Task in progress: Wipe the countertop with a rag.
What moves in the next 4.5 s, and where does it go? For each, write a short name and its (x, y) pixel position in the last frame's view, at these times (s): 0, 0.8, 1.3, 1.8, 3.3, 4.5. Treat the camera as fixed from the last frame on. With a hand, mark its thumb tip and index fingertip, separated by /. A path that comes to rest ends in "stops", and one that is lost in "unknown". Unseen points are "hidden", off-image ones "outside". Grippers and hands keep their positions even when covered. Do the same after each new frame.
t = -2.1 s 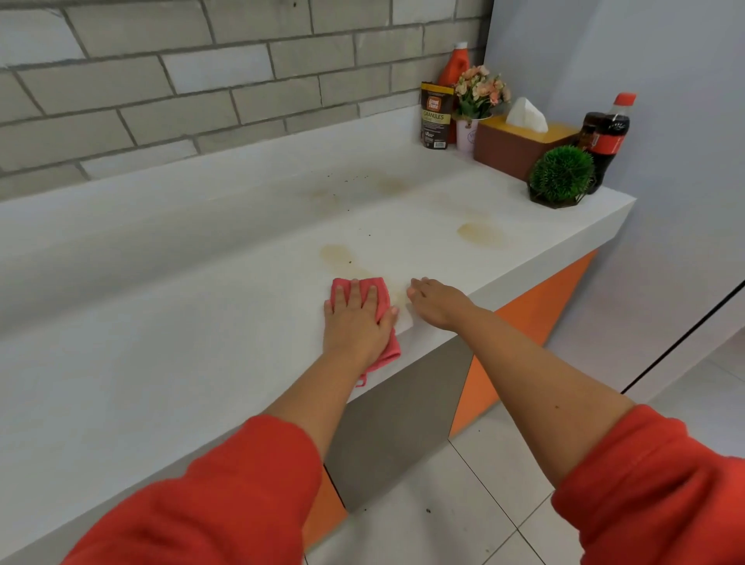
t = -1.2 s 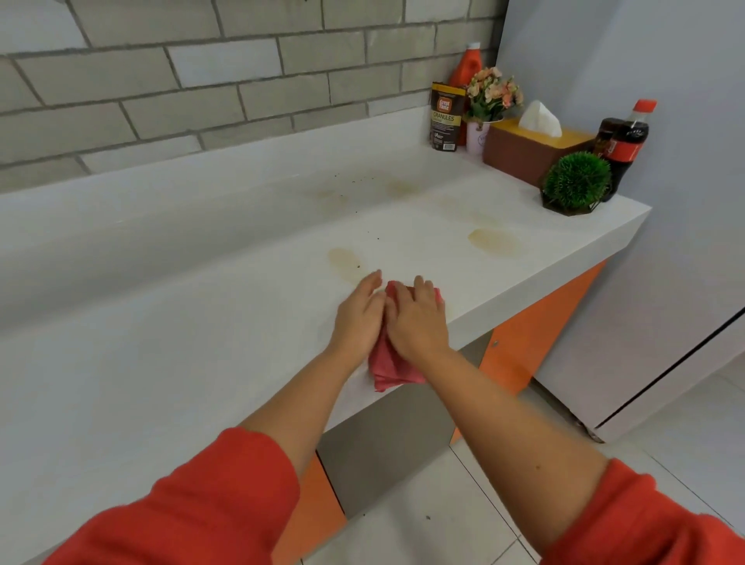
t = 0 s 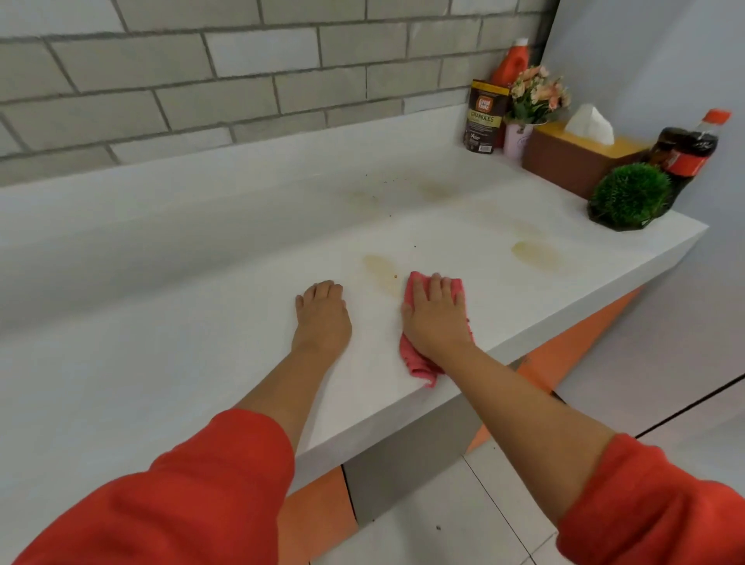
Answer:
pink rag: (432, 326) (398, 350) (380, 300) (427, 274) (448, 306) (482, 363)
left hand: (335, 297)/(336, 282) (331, 295)/(336, 281) (304, 259)/(311, 249) (294, 249)/(295, 239) (294, 249)/(294, 239) (410, 259)/(423, 259)
right hand: (410, 299)/(423, 272) (371, 322)/(378, 290) (357, 277)/(366, 254) (414, 251)/(430, 235) (433, 283)/(421, 274) (449, 331)/(443, 343)

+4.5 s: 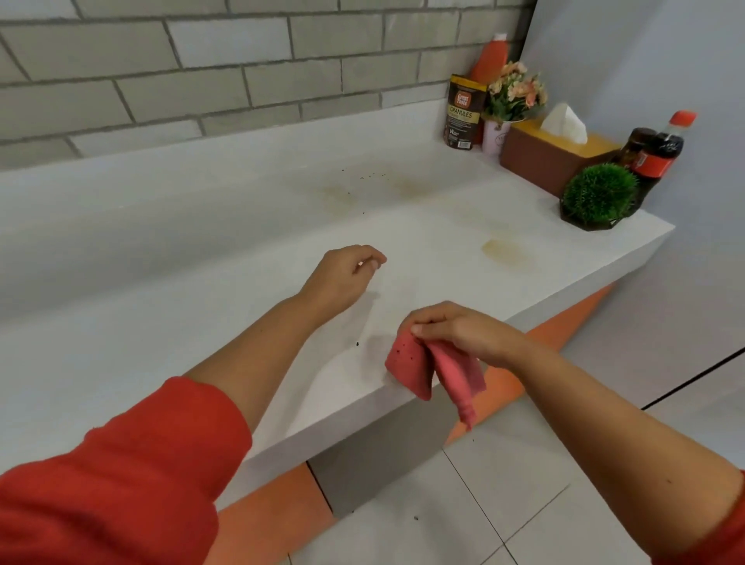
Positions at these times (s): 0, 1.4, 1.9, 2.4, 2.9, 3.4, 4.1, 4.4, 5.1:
pink rag: (436, 366) (400, 333) (394, 347) (396, 323) (395, 305) (322, 264) (285, 221) (348, 231) (360, 245)
left hand: (371, 259)/(386, 260) (371, 277)/(379, 267) (409, 318)/(397, 294) (425, 319)/(421, 283) (429, 305)/(423, 275) (345, 247)/(330, 229) (291, 200)/(279, 191) (360, 214)/(362, 199) (376, 230)/(381, 215)
right hand: (406, 333)/(398, 345) (395, 291)/(386, 296) (440, 277)/(417, 277) (409, 242)/(399, 239) (400, 230)/(389, 232) (399, 237)/(393, 236) (400, 226)/(384, 207) (397, 226)/(384, 206) (396, 225)/(391, 202)

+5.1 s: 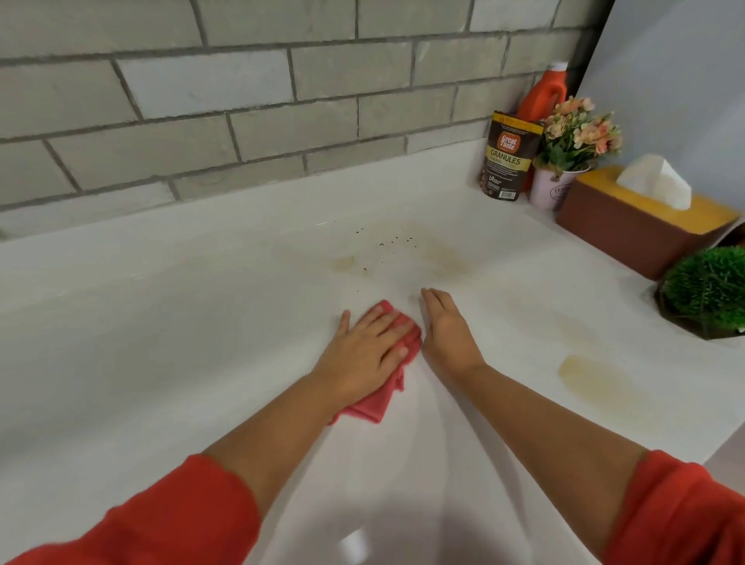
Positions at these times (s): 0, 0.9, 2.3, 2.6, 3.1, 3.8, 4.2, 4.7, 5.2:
pink rag: (382, 361) (336, 329) (312, 270) (336, 256) (330, 251) (361, 253) (382, 296) (267, 342) (408, 399)
left hand: (405, 343)/(410, 315) (359, 309)/(363, 285) (319, 248)/(314, 234) (346, 235)/(336, 220) (328, 228)/(321, 220) (362, 233)/(366, 220) (389, 274)/(401, 261) (275, 312)/(292, 296) (413, 355)/(433, 341)
right hand: (430, 325)/(423, 289) (440, 315)/(414, 294) (400, 299)/(396, 293) (401, 298)/(395, 292) (397, 306)/(393, 283) (399, 306)/(394, 278) (419, 309)/(401, 293) (434, 337)/(422, 313) (469, 308)/(439, 306)

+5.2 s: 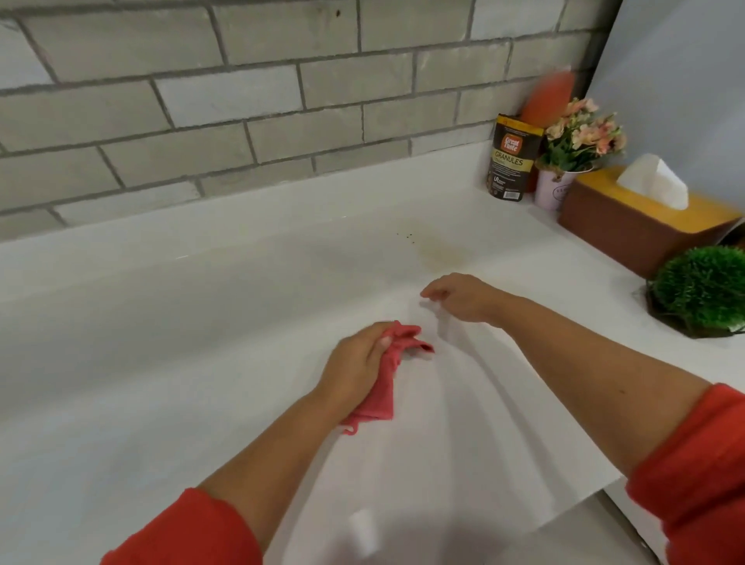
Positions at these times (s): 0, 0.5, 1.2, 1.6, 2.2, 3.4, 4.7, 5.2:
pink rag: (383, 373) (363, 349) (480, 473) (549, 510) (526, 456) (452, 452) (487, 426) (545, 418)
left hand: (389, 334)/(409, 324) (370, 327)/(379, 307) (510, 461)/(511, 419) (550, 561)/(576, 486) (557, 485)/(550, 434) (396, 360)/(415, 362) (371, 369)/(382, 368) (379, 366)/(389, 381)
right hand: (448, 296)/(424, 295) (446, 313)/(431, 316) (524, 369)/(484, 365) (564, 403)/(522, 397) (524, 367)/(499, 359) (460, 441)/(437, 432) (465, 437)/(454, 401) (515, 414)/(501, 373)

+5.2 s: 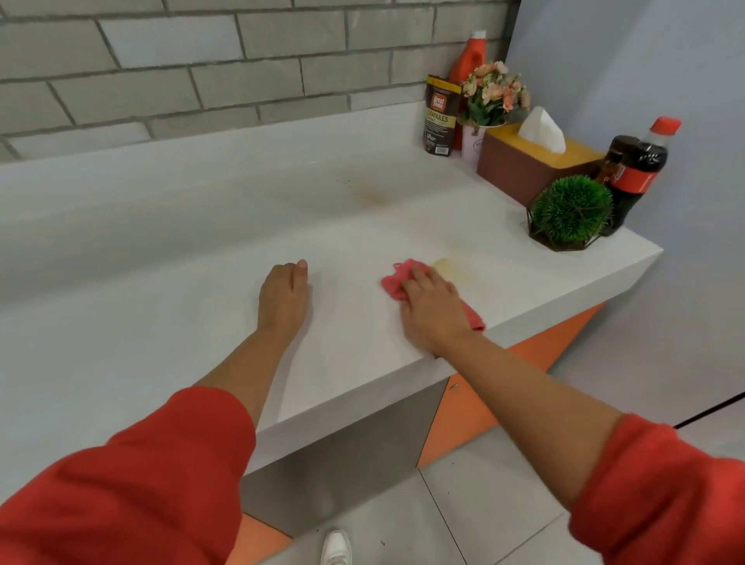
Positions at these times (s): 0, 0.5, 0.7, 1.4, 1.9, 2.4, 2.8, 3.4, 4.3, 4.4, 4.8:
pink rag: (428, 303) (460, 300) (434, 311) (462, 301) (446, 288) (479, 285) (443, 324) (425, 300) (459, 241) (437, 234) (432, 246)
left hand: (296, 261)/(308, 278) (339, 262)/(332, 251) (347, 265)/(336, 251) (345, 268)/(336, 252) (345, 268)/(335, 252) (345, 268)/(336, 253) (345, 267)/(336, 253) (339, 244)/(335, 247) (318, 217)/(317, 210) (316, 217)/(315, 211) (311, 209)/(311, 206)
right hand: (404, 298)/(399, 273) (435, 292)/(436, 268) (413, 311)/(405, 287) (442, 297)/(437, 271) (426, 284)/(415, 267) (473, 280)/(458, 267) (435, 307)/(412, 298) (407, 298)/(394, 285) (436, 232)/(446, 217) (413, 226)/(422, 211) (412, 238)/(412, 223)

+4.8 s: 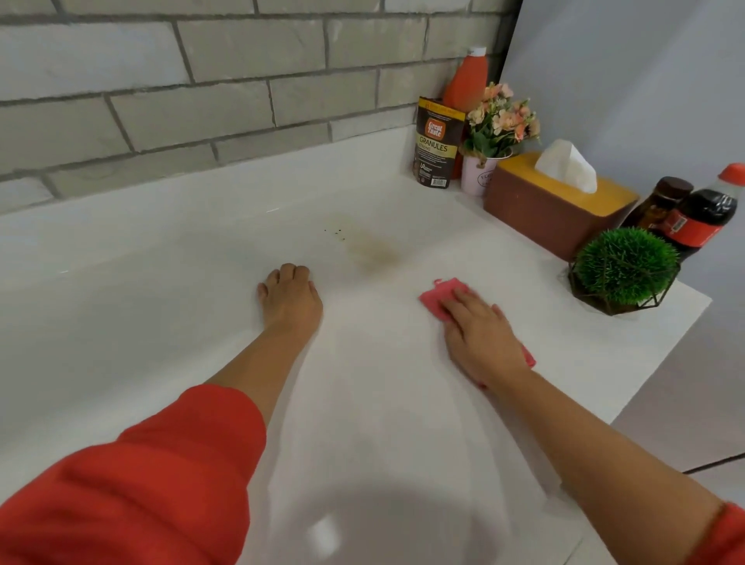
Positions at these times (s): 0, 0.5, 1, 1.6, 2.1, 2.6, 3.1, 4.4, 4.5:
pink rag: (473, 326) (395, 326) (389, 279) (389, 262) (404, 277) (391, 290) (338, 258) (367, 263) (387, 239)
left hand: (304, 281)/(301, 272) (302, 285)/(301, 273) (302, 282)/(301, 269) (303, 281)/(303, 269) (292, 261)/(297, 264) (278, 257)/(266, 246) stops
right hand: (447, 318)/(439, 293) (373, 333)/(361, 315) (363, 274)/(355, 254) (366, 257)/(361, 238) (387, 267)/(385, 245) (383, 277)/(362, 260) (321, 242)/(316, 229) (352, 250)/(336, 235) (373, 223)/(369, 213)

